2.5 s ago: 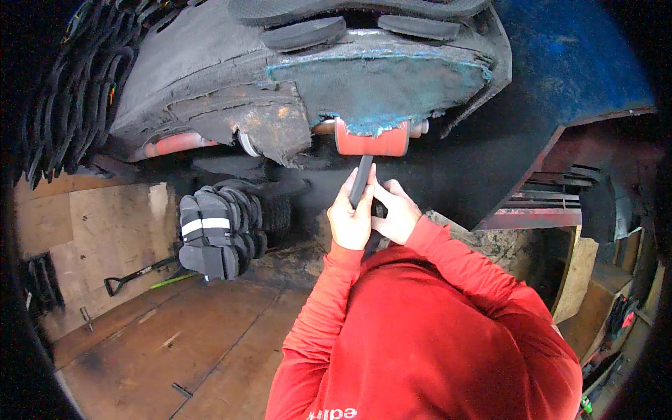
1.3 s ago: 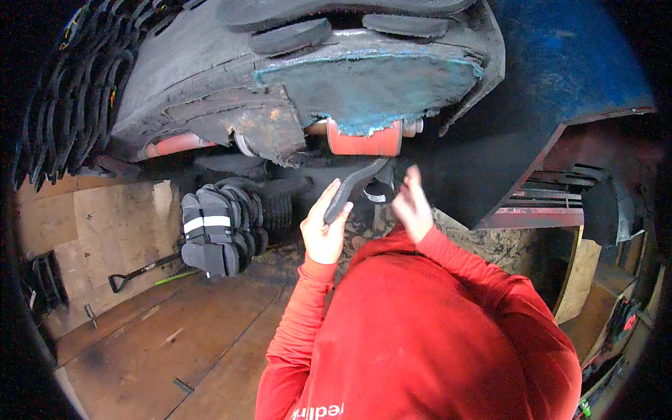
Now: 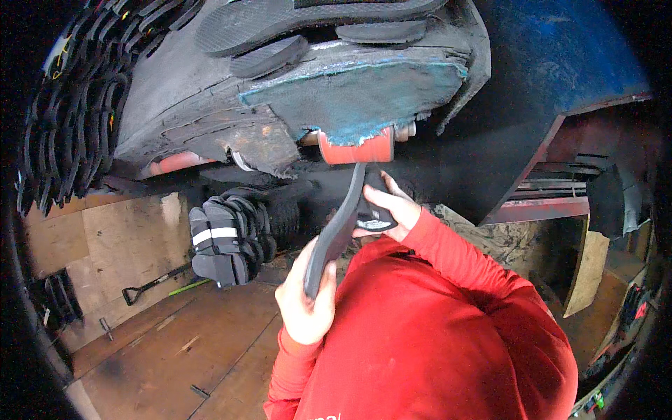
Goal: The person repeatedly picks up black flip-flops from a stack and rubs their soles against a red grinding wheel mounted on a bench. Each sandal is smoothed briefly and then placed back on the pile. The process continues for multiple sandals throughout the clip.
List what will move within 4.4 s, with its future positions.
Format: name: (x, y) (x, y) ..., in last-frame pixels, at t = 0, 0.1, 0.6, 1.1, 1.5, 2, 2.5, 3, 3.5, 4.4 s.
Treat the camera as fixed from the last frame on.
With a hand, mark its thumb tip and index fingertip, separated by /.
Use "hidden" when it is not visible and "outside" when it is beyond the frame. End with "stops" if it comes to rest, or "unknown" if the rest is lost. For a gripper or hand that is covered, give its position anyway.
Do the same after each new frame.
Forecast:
black slide sandal: (344, 223) (344, 231) (351, 224) (350, 226) (356, 223) (366, 213) (365, 199) (357, 196) (358, 193) (313, 189)
left hand: (327, 272)/(314, 245) (328, 273)/(317, 246) (335, 284)/(321, 258) (342, 283)/(322, 255) (370, 216)/(348, 175) (377, 218)/(354, 174) (376, 214)/(350, 182) (364, 187)/(340, 179) (362, 195)/(345, 180) (252, 248)/(224, 217)
right hand: (368, 190)/(367, 171) (363, 200)/(362, 174) (368, 192)/(362, 177) (359, 204)/(372, 162) (359, 197)/(349, 183) (367, 194)/(357, 174) (367, 229)/(362, 184) (352, 233)/(351, 191) (359, 225)/(354, 192) (412, 253)/(501, 243)

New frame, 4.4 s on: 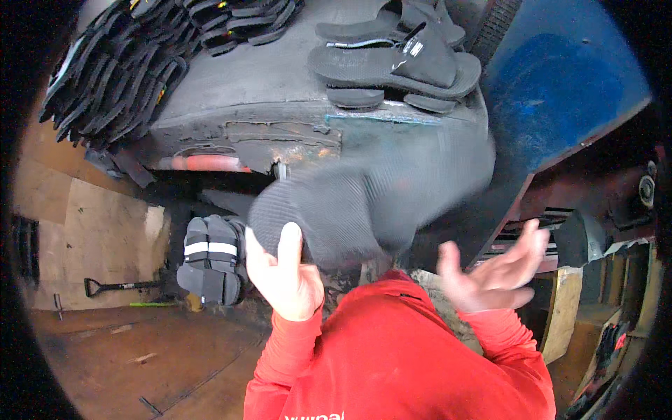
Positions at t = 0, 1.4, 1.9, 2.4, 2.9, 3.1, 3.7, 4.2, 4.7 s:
black slide sandal: (362, 199) (420, 39) (430, 80) stops
black slide sandal: (208, 283) (208, 283) (208, 283) (298, 279) (377, 218) (378, 216) (371, 212) (366, 226) (369, 227)
left hand: (303, 236)/(277, 207) (206, 293)/(211, 288) (216, 265)/(214, 247) (299, 263)/(289, 252) (378, 221)/(368, 211) (375, 217)/(368, 211) (373, 211)/(360, 211) (357, 248)/(348, 226) (374, 233)/(356, 209)
right hand: (427, 261)/(497, 231) (446, 79)/(436, 51) (405, 241)/(406, 211) (322, 298)/(326, 249) (365, 250)/(370, 219) (366, 252)/(368, 218) (364, 249)/(360, 219) (383, 237)/(372, 221) (365, 216)/(355, 212)

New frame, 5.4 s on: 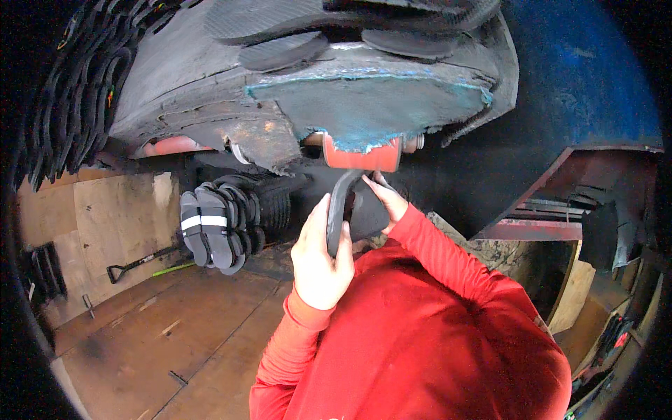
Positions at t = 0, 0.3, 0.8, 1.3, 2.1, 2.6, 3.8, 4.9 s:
black slide sandal: (352, 210) (351, 210) (350, 214) (348, 229) (344, 252) (341, 235) (363, 224) (353, 196)
left hand: (342, 220)/(331, 191) (347, 227)/(334, 193) (350, 242)/(340, 190) (350, 269)/(343, 204) (349, 293)/(341, 231) (356, 243)/(339, 202) (369, 181)/(349, 194) (348, 205)/(339, 182)
right hand: (368, 177)/(357, 173) (366, 175)/(357, 169) (365, 178)/(365, 159) (360, 192)/(360, 165) (363, 219)/(362, 173) (342, 253)/(362, 176) (355, 234)/(348, 194) (385, 212)/(380, 196)

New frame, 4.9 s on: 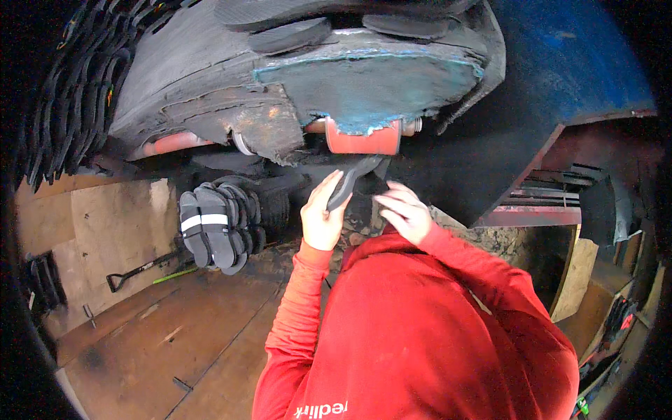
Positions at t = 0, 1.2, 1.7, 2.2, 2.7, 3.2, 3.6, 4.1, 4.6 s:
black slide sandal: (357, 176) (339, 186) (360, 187) (357, 205) (367, 186) (382, 175) (376, 175) (84, 192) outside
left hand: (349, 194)/(340, 171) (329, 216)/(319, 196) (356, 215)/(347, 186) (359, 236)/(336, 205) (368, 171)/(352, 177) (378, 174)/(364, 157) (365, 198)/(354, 167) (119, 288)/(96, 267) outside
right hand: (386, 200)/(380, 185) (363, 169)/(355, 165) (372, 161)/(358, 159) (361, 225)/(363, 168) (353, 225)/(353, 181) (373, 211)/(373, 173) (379, 212)/(362, 189) (363, 223)/(364, 192) (443, 9)/outside

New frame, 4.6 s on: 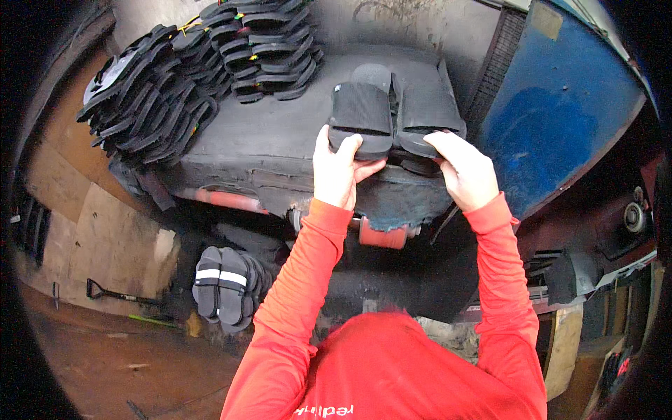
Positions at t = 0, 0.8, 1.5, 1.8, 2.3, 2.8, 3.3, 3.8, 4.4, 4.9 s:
black slide sandal: (426, 110) (426, 149) stops
black slide sandal: (361, 110) (352, 134) stops
black slide sandal with white stripe: (208, 279) (208, 279) (213, 301) (319, 311) (370, 263) (371, 263) (363, 280) (368, 271) (368, 275) (361, 294)
left hand: (359, 135)/(336, 123) (280, 257)/(278, 248) (226, 270)/(217, 261) (323, 292)/(313, 282) (376, 259)/(368, 255) (375, 262)/(369, 253) (357, 291)/(349, 269) (363, 274)/(360, 255) (360, 289)/(354, 262) (345, 315)/(344, 289)
right hand: (440, 156)/(427, 133) (427, 261)/(425, 239) (403, 317)/(403, 299) (329, 328)/(338, 285) (365, 292)/(370, 263) (369, 289)/(366, 267) (376, 264)/(371, 250) (373, 267)/(362, 258) (371, 269)/(371, 252) (366, 282)/(370, 257)

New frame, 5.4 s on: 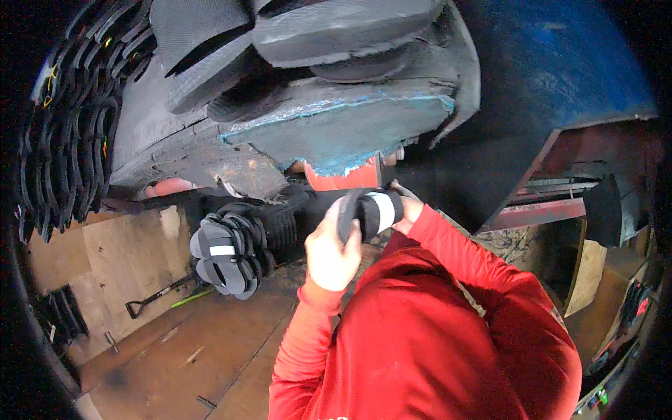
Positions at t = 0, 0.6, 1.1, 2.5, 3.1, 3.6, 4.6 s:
black slide sandal with white stripe: (364, 211) (344, 272) (347, 253) (349, 207) (354, 204) (342, 212) (330, 223)
left hand: (350, 221)/(341, 194) (333, 306)/(318, 279) (343, 296)/(328, 275) (358, 205)/(345, 199) (359, 207)/(345, 188) (337, 225)/(320, 207) (319, 254)/(310, 233)
right hand: (375, 185)/(361, 183) (351, 233)/(345, 205) (343, 249)/(361, 183) (350, 238)/(348, 203) (368, 213)/(352, 198) (361, 184)/(350, 180) (356, 202)/(342, 201)

